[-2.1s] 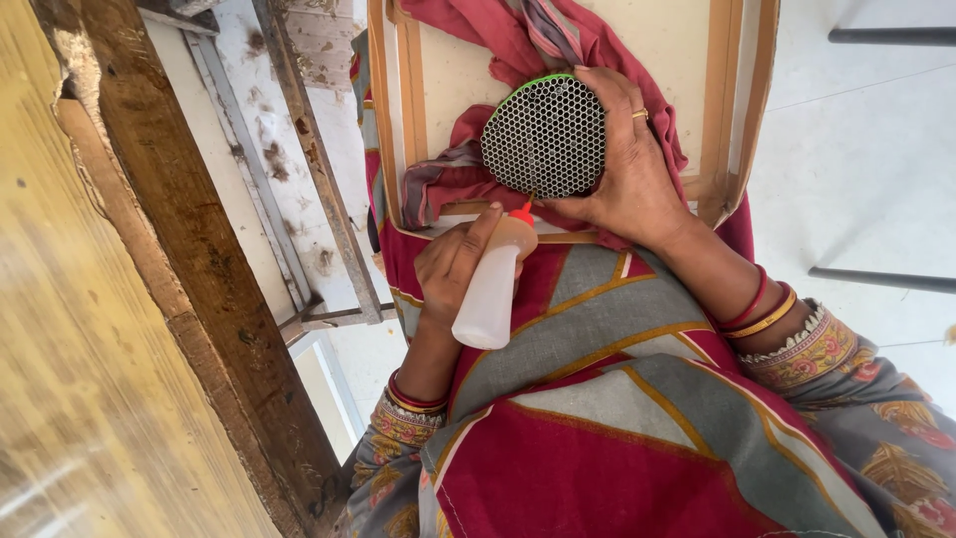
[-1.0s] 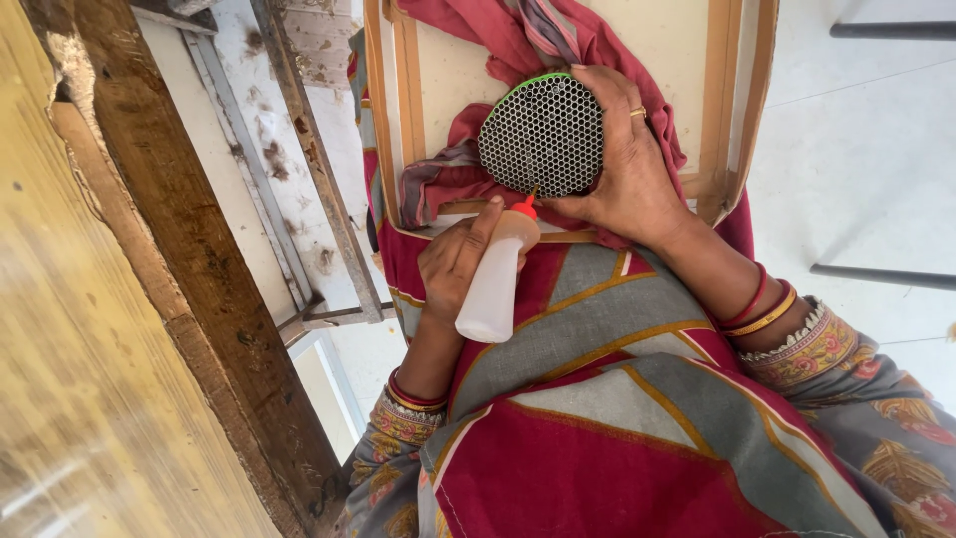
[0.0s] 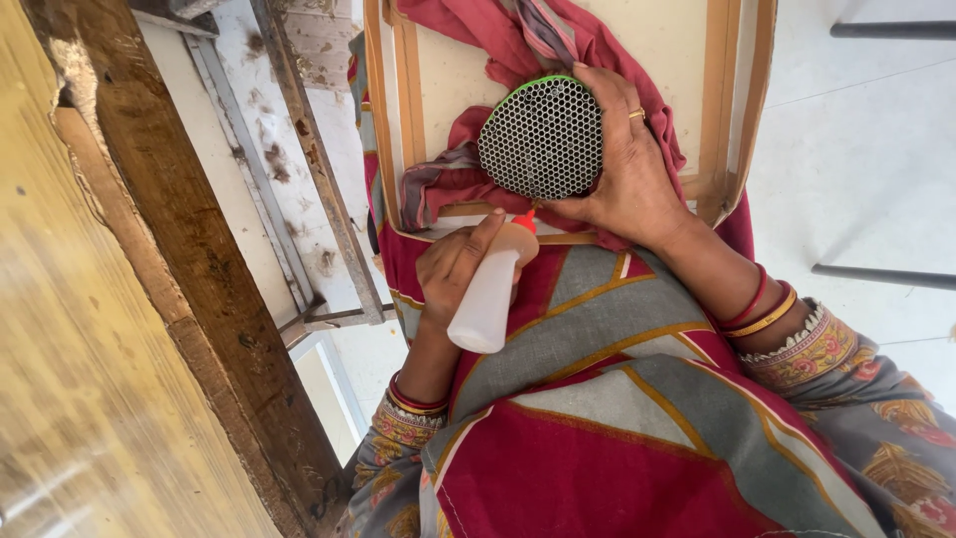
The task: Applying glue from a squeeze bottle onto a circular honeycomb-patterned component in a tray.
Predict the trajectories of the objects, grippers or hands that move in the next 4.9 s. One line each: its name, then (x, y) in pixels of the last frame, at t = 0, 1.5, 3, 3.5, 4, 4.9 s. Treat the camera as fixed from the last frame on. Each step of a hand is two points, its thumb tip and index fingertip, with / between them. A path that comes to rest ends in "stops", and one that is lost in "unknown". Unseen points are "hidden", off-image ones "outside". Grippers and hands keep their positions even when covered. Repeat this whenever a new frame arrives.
translucent squeeze bottle with red nozzle: (491, 285) (477, 222) (484, 234) (487, 240) (489, 244) (489, 253)
left hand: (530, 255)/(495, 207) (499, 191)/(465, 156) (506, 202)/(468, 164) (509, 209)/(469, 165) (513, 212)/(476, 170) (514, 221)/(478, 173)
right hand: (544, 200)/(581, 65) (551, 215)/(573, 83) (550, 215)/(577, 82) (554, 212)/(577, 84) (553, 209)/(583, 83) (555, 208)/(587, 77)

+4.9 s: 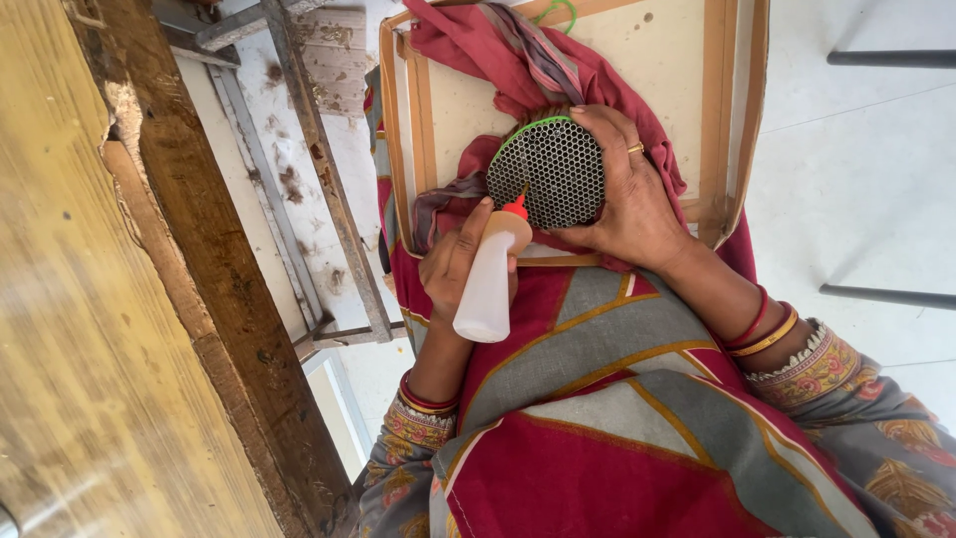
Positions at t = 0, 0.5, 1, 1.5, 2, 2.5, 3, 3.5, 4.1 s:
translucent squeeze bottle with red nozzle: (491, 273) (492, 276) (494, 274) (497, 276) (498, 280) (505, 272) (462, 283) (498, 286) (501, 289)
left hand: (515, 243)/(481, 199) (518, 246)/(482, 203) (522, 246)/(485, 205) (521, 249)/(488, 208) (524, 255)/(489, 210) (531, 244)/(496, 201) (484, 260)/(463, 216) (521, 257)/(487, 215) (528, 262)/(489, 218)

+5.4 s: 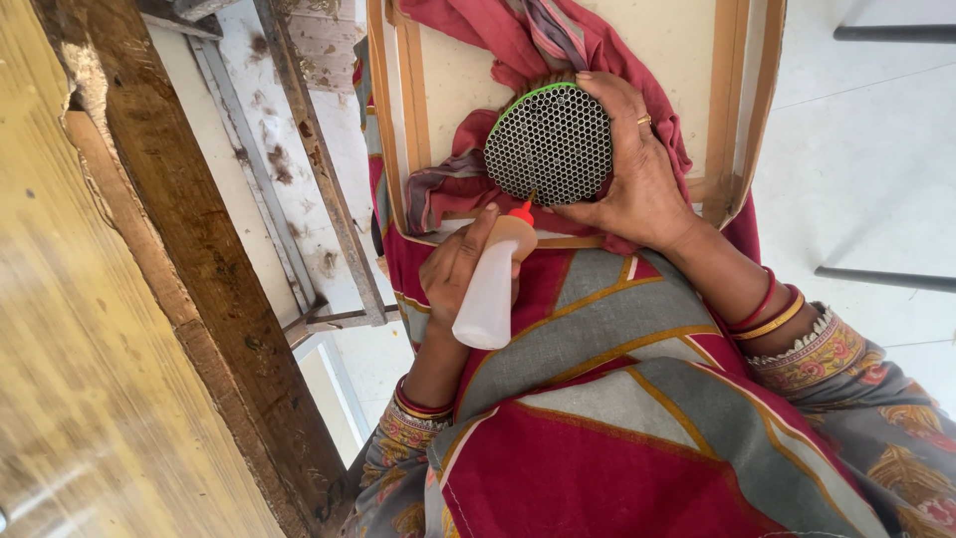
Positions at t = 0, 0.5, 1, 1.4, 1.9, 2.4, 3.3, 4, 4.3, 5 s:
translucent squeeze bottle with red nozzle: (494, 279) (496, 280) (497, 281) (503, 283) (451, 271) (457, 227) (484, 233) (485, 241) (488, 235) (490, 247)
left hand: (522, 250)/(485, 205) (525, 254)/(487, 207) (529, 257)/(488, 207) (533, 258)/(497, 207) (478, 254)/(456, 205) (481, 201)/(449, 155) (502, 202)/(470, 175) (506, 210)/(468, 175) (506, 204)/(477, 181) (513, 216)/(479, 186)
right hand: (552, 206)/(587, 75) (552, 207)/(587, 77) (552, 205)/(589, 73) (552, 206)/(584, 76) (550, 208)/(576, 77) (559, 216)/(574, 93) (562, 217)/(573, 97) (560, 214)/(578, 90) stops

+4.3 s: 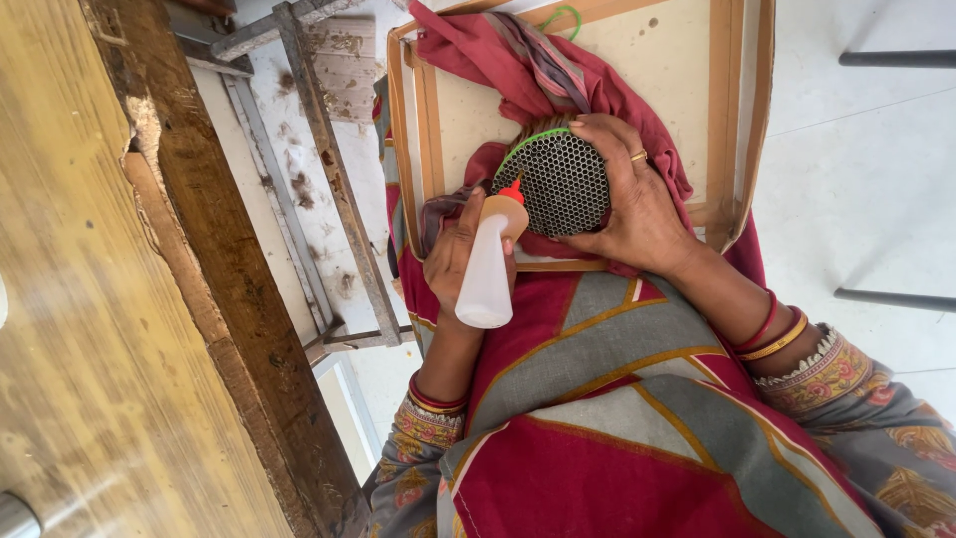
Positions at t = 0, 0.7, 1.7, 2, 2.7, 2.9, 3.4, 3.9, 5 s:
translucent squeeze bottle with red nozzle: (491, 259) (494, 270) (494, 277) (497, 271) (497, 283) (500, 279) (501, 282) (501, 286) (502, 294)
left hand: (509, 229)/(482, 208) (515, 241)/(483, 212) (519, 248)/(481, 209) (517, 241)/(485, 210) (520, 254)/(494, 226) (520, 253)/(487, 219) (521, 257)/(491, 221) (522, 260)/(486, 221) (523, 269)/(489, 225)
right hand: (562, 240)/(576, 126) (562, 235)/(581, 122) (564, 233)/(585, 119) (563, 233)/(584, 119) (563, 230)/(587, 117) (564, 229)/(588, 115) stops

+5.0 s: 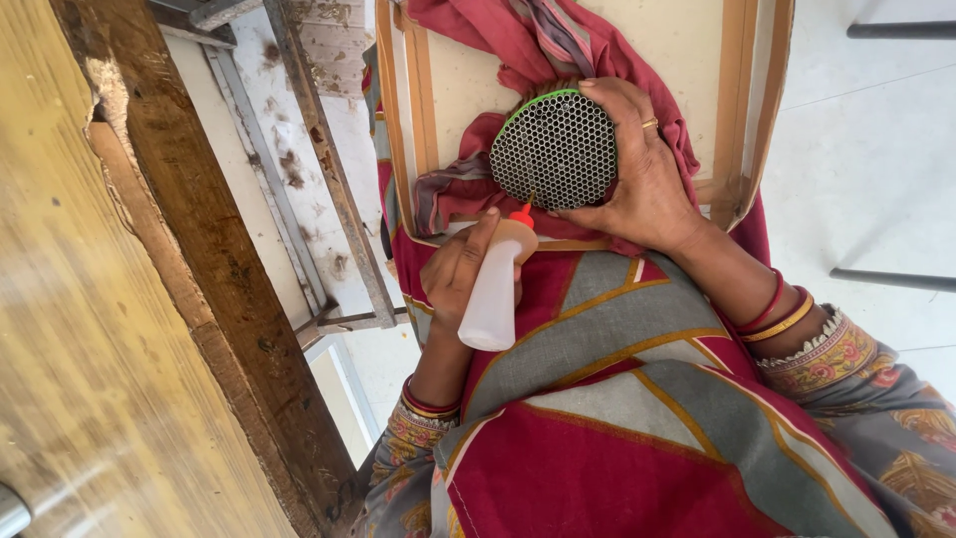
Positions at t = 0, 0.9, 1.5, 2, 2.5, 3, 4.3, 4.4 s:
translucent squeeze bottle with red nozzle: (497, 281) (495, 286) (496, 295) (501, 282) (437, 253) (465, 232) (481, 235) (481, 235)
left hand: (520, 255)/(485, 209) (520, 259)/(485, 215) (526, 270)/(497, 224) (528, 255)/(500, 209) (459, 233)/(445, 191) (490, 207)/(469, 174) stops

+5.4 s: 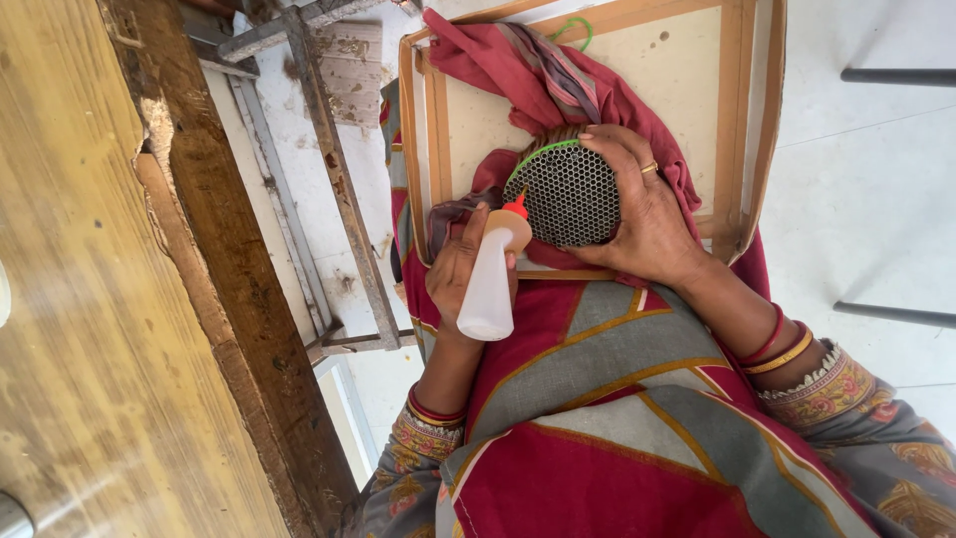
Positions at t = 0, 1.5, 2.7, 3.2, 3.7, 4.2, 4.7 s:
left hand: (508, 243)/(491, 229) (517, 240)/(482, 204) (520, 244)/(489, 214) (523, 244)/(488, 209) (524, 250)/(488, 212) (528, 253)/(492, 213) (530, 260)/(494, 219)

